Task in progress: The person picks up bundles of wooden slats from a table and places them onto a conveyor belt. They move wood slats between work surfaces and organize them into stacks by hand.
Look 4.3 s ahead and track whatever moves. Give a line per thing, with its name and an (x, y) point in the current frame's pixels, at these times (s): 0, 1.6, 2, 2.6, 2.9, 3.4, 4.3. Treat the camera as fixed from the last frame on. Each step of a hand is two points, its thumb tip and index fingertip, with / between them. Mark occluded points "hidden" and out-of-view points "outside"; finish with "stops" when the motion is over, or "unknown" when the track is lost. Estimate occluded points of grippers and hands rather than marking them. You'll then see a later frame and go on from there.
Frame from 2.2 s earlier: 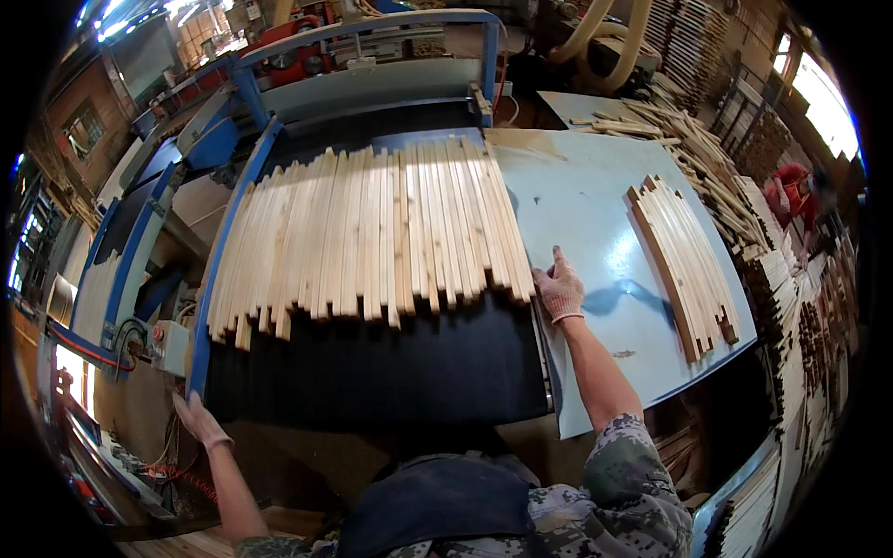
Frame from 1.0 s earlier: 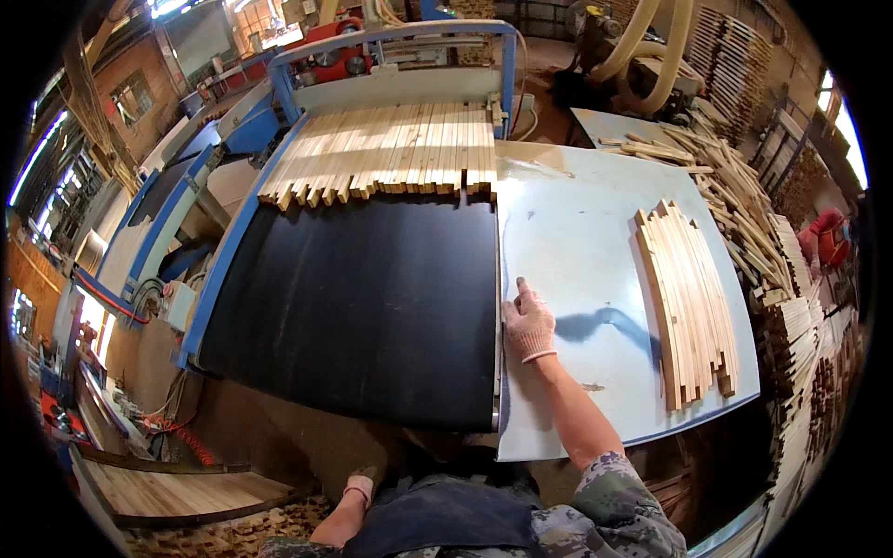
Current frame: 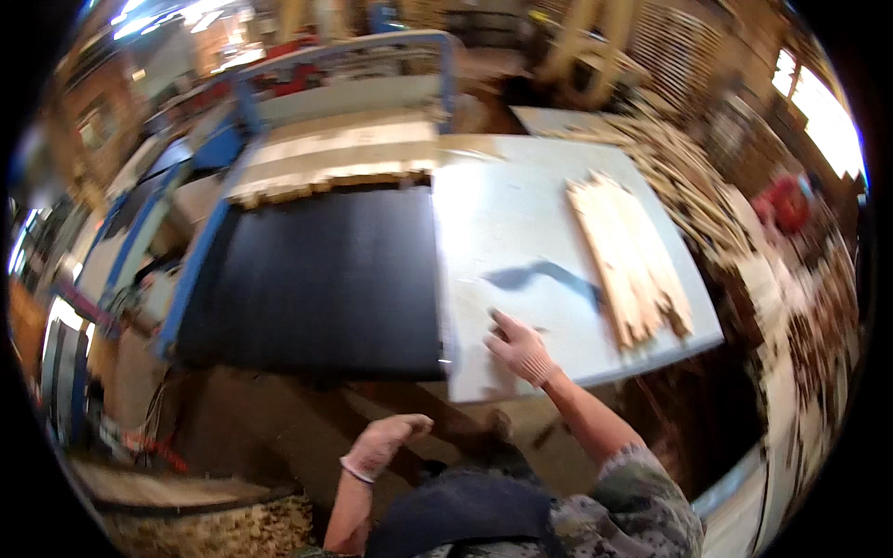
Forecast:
small bundle of wooden slats: (628, 257) (518, 269) (525, 269) (547, 272) stops
left hand: (411, 424)/(426, 419) (484, 301)/(462, 274) (485, 283)/(482, 264) (565, 438)/(564, 436) (496, 435)/(493, 428) (581, 438)/(576, 437) (692, 482)/(685, 482)
right hand: (492, 338)/(496, 310) (555, 253)/(562, 260) (591, 332)/(597, 327) outside outside (589, 553)/(577, 555) outside

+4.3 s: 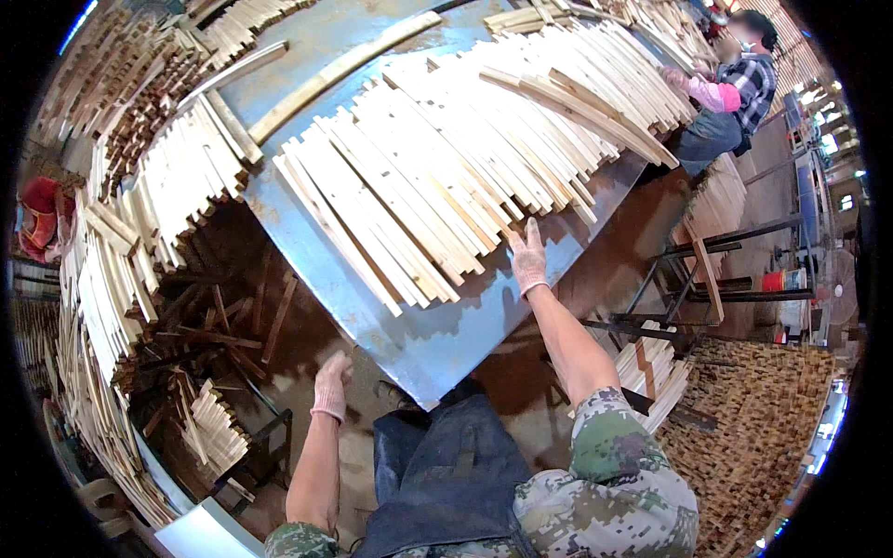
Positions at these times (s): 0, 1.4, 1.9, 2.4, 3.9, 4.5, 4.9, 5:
large bundle of wooden slats: (388, 204) (375, 208) (377, 220) (410, 289) (442, 353) (428, 360) (353, 454) (305, 478)
left hand: (342, 355)/(345, 355) (321, 262)/(307, 260) (344, 271)/(322, 256) (357, 352)/(349, 339) (396, 388)/(403, 382) (384, 405)/(394, 392) (340, 520)/(341, 496) (318, 542)/(318, 520)
right hand: (511, 234)/(529, 220) (459, 200)/(459, 189) (453, 196)/(456, 180) (509, 276)/(504, 271) (533, 322)/(514, 323) (527, 301)/(507, 301) (440, 346)/(420, 338) (358, 368)/(347, 358)

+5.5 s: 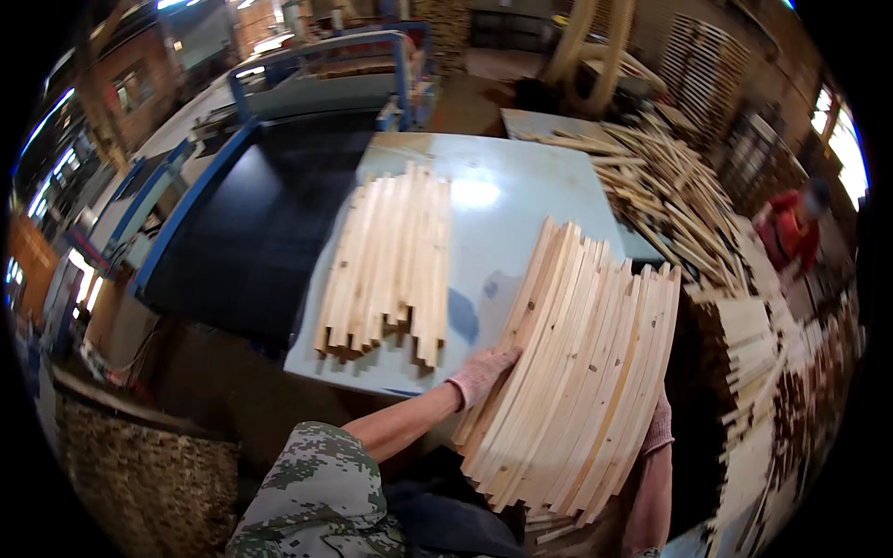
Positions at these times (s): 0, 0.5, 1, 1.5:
large bundle of wooden slats: (575, 370) (552, 307) (539, 283) (521, 284)
left hand: (518, 347)/(512, 362) (495, 280)/(470, 288) (482, 262)/(462, 266) (352, 262)/(329, 251)
right hand: (659, 378)/(639, 373) (626, 293)/(611, 294) (613, 264)/(598, 267) (594, 259)/(584, 262)

